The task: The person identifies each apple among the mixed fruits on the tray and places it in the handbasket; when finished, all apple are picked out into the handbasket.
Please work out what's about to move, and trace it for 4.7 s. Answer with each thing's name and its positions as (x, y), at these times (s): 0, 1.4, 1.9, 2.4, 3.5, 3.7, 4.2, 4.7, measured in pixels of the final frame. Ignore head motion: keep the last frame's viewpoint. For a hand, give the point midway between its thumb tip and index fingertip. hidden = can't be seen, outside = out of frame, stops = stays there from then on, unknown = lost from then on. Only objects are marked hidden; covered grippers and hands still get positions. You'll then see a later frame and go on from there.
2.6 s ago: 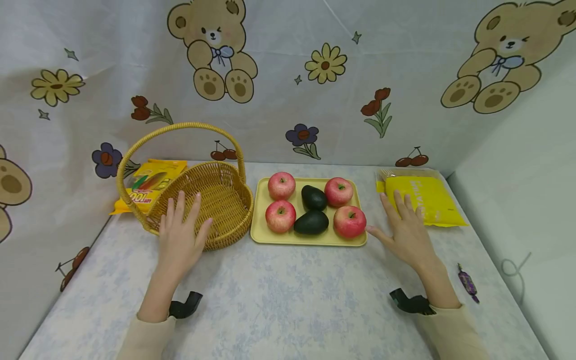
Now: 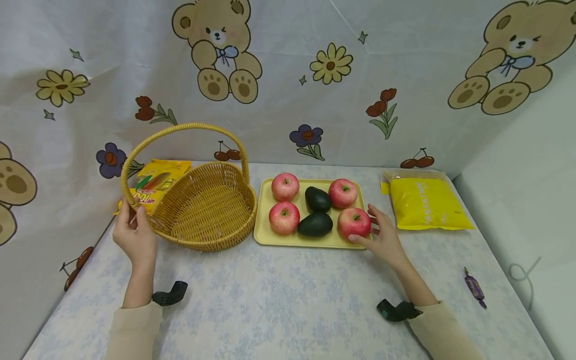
red apple: (354, 224) (354, 224) (356, 221) (339, 205) (217, 191) (212, 191) (204, 197) (204, 197)
right hand: (364, 221) (361, 223) (363, 219) (347, 204) (222, 191) (217, 190) (208, 195) (210, 197)

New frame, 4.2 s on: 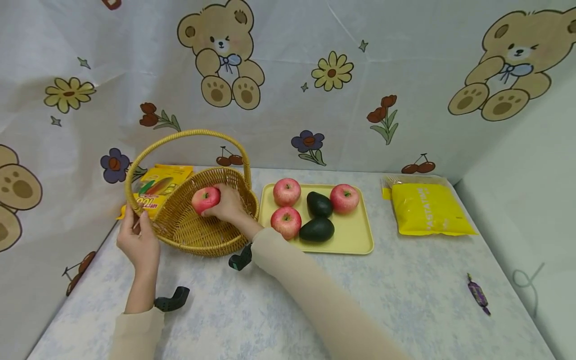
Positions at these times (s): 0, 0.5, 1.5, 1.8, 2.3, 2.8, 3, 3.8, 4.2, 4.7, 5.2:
right hand: (210, 200) (212, 201) (212, 199) (210, 200) (209, 203) (221, 200) (242, 201) (363, 173) (369, 177) (364, 183) (359, 190)

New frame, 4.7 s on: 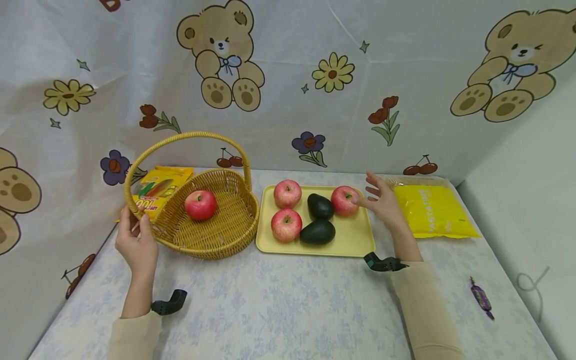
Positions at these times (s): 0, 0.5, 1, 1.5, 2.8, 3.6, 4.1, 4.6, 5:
red apple: (345, 201) (345, 201) (345, 201) (345, 200) (348, 197) (352, 190) (344, 189) (304, 186) (250, 192)
right hand: (366, 185) (360, 191) (356, 195) (353, 197) (355, 195) (360, 188) (351, 186) (309, 185) (255, 191)

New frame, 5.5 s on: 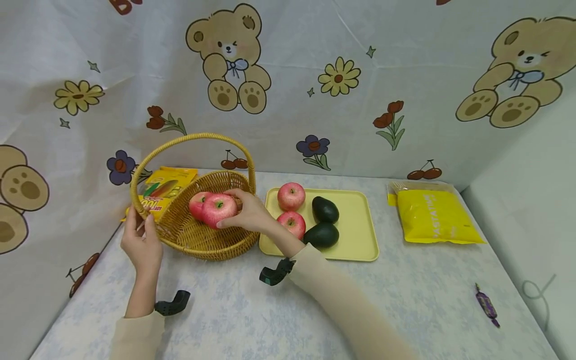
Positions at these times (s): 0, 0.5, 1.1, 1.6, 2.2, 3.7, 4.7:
red apple: (219, 210) (201, 221) (195, 226) (194, 228) stops
right hand: (223, 208) (204, 220) (197, 224) (198, 227) (197, 227) (250, 209) (300, 202)

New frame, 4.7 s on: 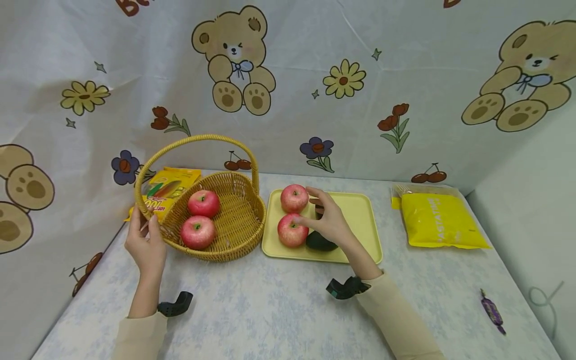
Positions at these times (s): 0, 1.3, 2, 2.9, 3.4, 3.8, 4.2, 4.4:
red apple: (292, 231) (292, 231) (292, 231) (292, 230) (291, 229) (291, 224) (287, 214) (280, 209)
right hand: (304, 204) (298, 219) (295, 225) (294, 228) (294, 227) (293, 222) (288, 213) (281, 209)

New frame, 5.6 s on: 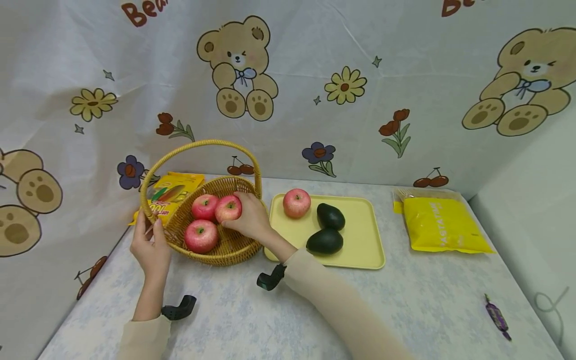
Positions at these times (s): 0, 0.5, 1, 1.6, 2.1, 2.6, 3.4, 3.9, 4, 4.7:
right hand: (231, 207) (233, 206) (235, 207) (241, 205) (240, 203) (238, 200) (254, 201) (291, 184) (295, 183) (303, 186)

